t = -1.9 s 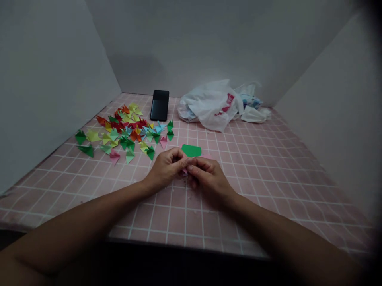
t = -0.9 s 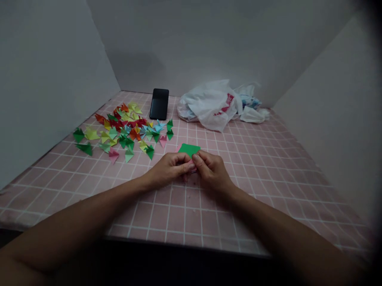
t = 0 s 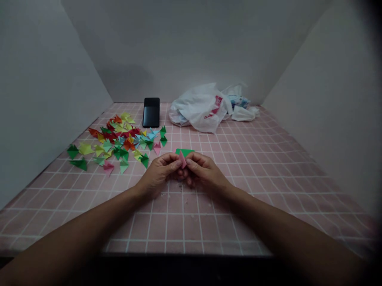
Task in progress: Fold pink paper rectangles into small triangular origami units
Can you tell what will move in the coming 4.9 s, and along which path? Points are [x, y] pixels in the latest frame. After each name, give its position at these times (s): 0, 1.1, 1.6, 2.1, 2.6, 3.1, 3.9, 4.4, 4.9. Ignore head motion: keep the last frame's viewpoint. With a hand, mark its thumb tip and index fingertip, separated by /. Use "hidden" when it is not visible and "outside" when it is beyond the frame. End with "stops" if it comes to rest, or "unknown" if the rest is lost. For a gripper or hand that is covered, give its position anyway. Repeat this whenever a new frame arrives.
small folded pink origami paper: [182, 160] [183, 162] [182, 162] [181, 162] [175, 157] [173, 154] [179, 160] [180, 163] [182, 164]
left hand: [185, 161]/[183, 165] [185, 163]/[181, 163] [186, 164]/[181, 163] [185, 164]/[181, 164] [180, 159]/[176, 158] [178, 156]/[174, 156] [183, 163]/[182, 163] [180, 165]/[183, 166] [179, 165]/[182, 168]
right hand: [185, 159]/[186, 167] [187, 162]/[187, 166] [186, 163]/[184, 166] [181, 166]/[183, 164] [185, 168]/[173, 163] [185, 167]/[173, 154] [186, 163]/[174, 158] [184, 166]/[178, 167] [184, 165]/[180, 168]

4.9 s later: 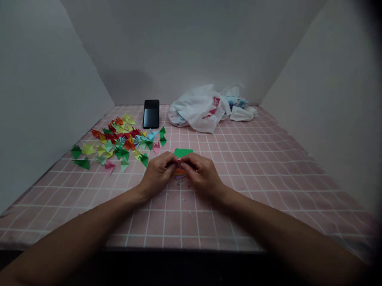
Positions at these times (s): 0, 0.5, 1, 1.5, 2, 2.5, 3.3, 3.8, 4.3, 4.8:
right hand: [181, 163]/[178, 167] [182, 163]/[180, 168] [184, 163]/[182, 168] [183, 163]/[180, 167] [181, 161]/[177, 158] [180, 162]/[175, 160] [182, 162]/[181, 165] stops

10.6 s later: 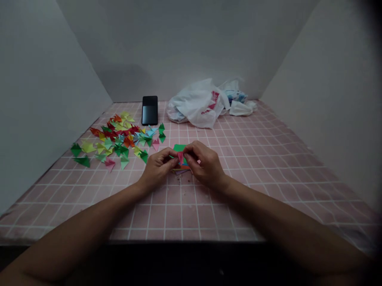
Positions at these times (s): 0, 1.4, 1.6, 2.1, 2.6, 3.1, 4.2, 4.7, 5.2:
small folded pink origami paper: [181, 157] [177, 149] [178, 150] [176, 154] [177, 157] [180, 161] [180, 164] stops
left hand: [180, 160]/[180, 161] [176, 151]/[171, 153] [177, 153]/[173, 154] [177, 153]/[173, 152] [176, 157]/[175, 153] [178, 159]/[176, 153] [181, 163]/[179, 154] [181, 158]/[178, 157] [180, 157]/[178, 159]
right hand: [187, 154]/[185, 158] [184, 153]/[180, 155] [183, 153]/[183, 158] [180, 158]/[180, 162] [178, 157]/[183, 157] [179, 155]/[184, 160] [178, 162]/[182, 162] stops

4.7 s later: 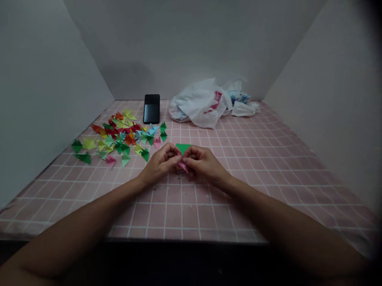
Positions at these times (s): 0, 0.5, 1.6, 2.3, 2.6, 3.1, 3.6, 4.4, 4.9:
small folded pink origami paper: [183, 165] [182, 165] [182, 163] [180, 167] [181, 168] [182, 168] [177, 150] [181, 159] [181, 164]
left hand: [183, 158]/[180, 156] [182, 156]/[180, 158] [180, 155]/[177, 157] [180, 157]/[179, 160] [181, 157]/[179, 161] [181, 160]/[182, 159] [172, 151]/[167, 151] [182, 164]/[176, 165] [183, 156]/[180, 159]

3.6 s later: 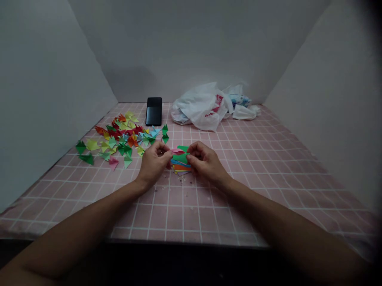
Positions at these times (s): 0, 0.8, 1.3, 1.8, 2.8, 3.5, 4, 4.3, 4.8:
small folded pink origami paper: [178, 152] [183, 161] [183, 166] stops
left hand: [174, 153]/[169, 153] [184, 166]/[178, 166] [185, 158]/[181, 160] [186, 160]/[182, 160] [186, 161]/[180, 161] [186, 161]/[181, 161] [185, 161]/[181, 160] [185, 161]/[180, 161] [184, 158]/[182, 162]

